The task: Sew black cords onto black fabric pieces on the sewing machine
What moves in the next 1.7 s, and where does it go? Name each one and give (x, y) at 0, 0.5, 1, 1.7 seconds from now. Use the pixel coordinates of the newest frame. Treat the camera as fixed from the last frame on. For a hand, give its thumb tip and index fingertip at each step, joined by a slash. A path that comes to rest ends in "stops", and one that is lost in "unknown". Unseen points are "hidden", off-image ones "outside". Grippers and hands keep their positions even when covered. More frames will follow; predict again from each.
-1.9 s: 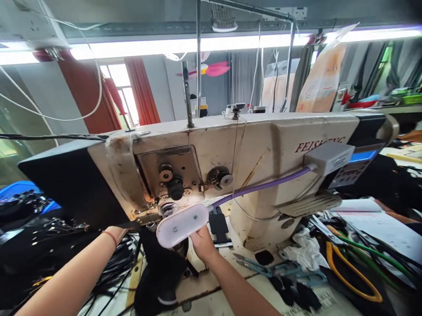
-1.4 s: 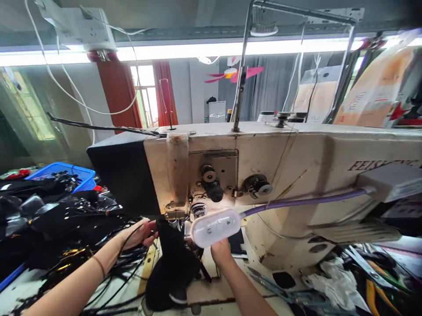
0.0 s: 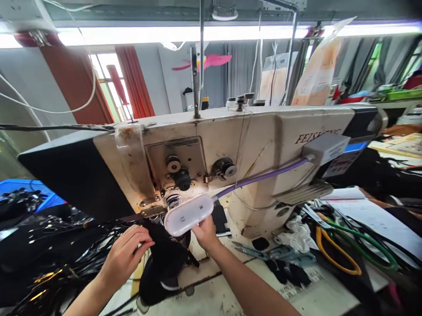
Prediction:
black fabric piece: (164, 263) (159, 266) (153, 260) (157, 253)
left hand: (149, 242)/(151, 244) (156, 229)/(155, 234) (162, 222)/(169, 219) (161, 223)/(162, 232)
right hand: (188, 219)/(187, 217) (181, 238)/(172, 235) (177, 246)/(171, 238) (178, 249)/(176, 244)

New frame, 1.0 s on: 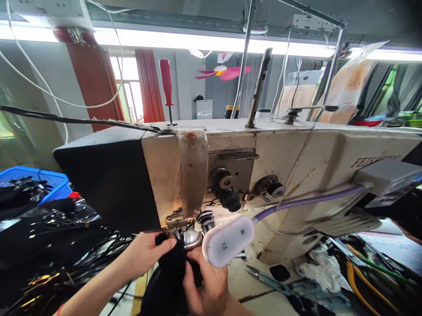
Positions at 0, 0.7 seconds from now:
black fabric piece: (167, 283) (169, 273)
left hand: (178, 236)/(184, 233) (175, 236)/(174, 247)

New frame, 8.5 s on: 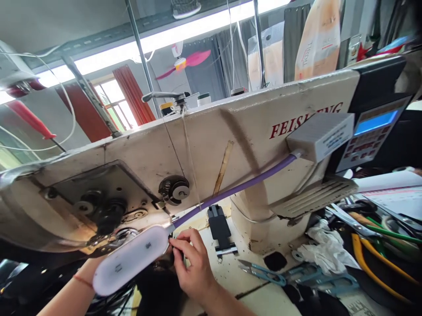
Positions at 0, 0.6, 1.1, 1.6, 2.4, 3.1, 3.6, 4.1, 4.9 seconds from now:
black fabric piece: (158, 288) (155, 291) (148, 295) (151, 295) (129, 314) (144, 288) (149, 281) (144, 279) (146, 277)
right hand: (180, 250)/(170, 241) (177, 249)/(165, 235) (178, 250)/(171, 245) (181, 246)/(177, 245) (147, 267)/(142, 271) (166, 261)/(154, 249) (168, 256)/(165, 248) (165, 255)/(158, 249) (160, 256)/(162, 246)

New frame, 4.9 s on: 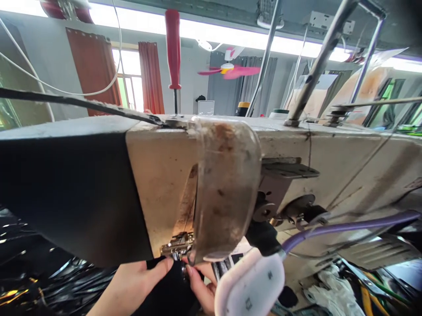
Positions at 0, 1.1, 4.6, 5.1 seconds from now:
black fabric piece: (171, 292) (166, 297) (179, 311) (170, 314)
right hand: (190, 269)/(188, 256) (192, 261)/(182, 258) (192, 233)/(191, 244) unknown

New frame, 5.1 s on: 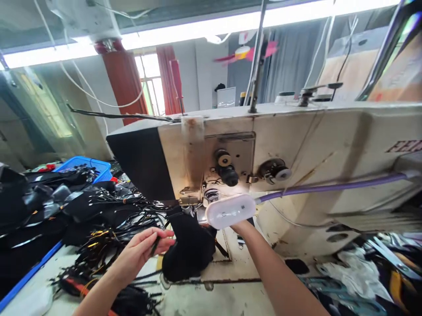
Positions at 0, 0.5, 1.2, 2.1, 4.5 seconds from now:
black fabric piece: (191, 248) (185, 249) (189, 248) (185, 240) (186, 243)
left hand: (158, 233)/(166, 232) (176, 221)/(174, 226) (187, 216)/(186, 223) (190, 216)/(190, 218) unknown

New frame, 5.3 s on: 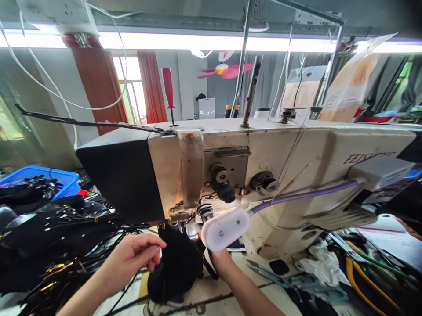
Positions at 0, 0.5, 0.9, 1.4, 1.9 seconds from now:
left hand: (160, 248)/(163, 253) (178, 232)/(172, 244) (180, 229)/(177, 242) (180, 230)/(177, 244) (177, 229)/(177, 231)
right hand: (198, 234)/(195, 228) (199, 247)/(189, 237) (199, 248)/(190, 232) (198, 248)/(187, 236) (196, 245)/(187, 231)

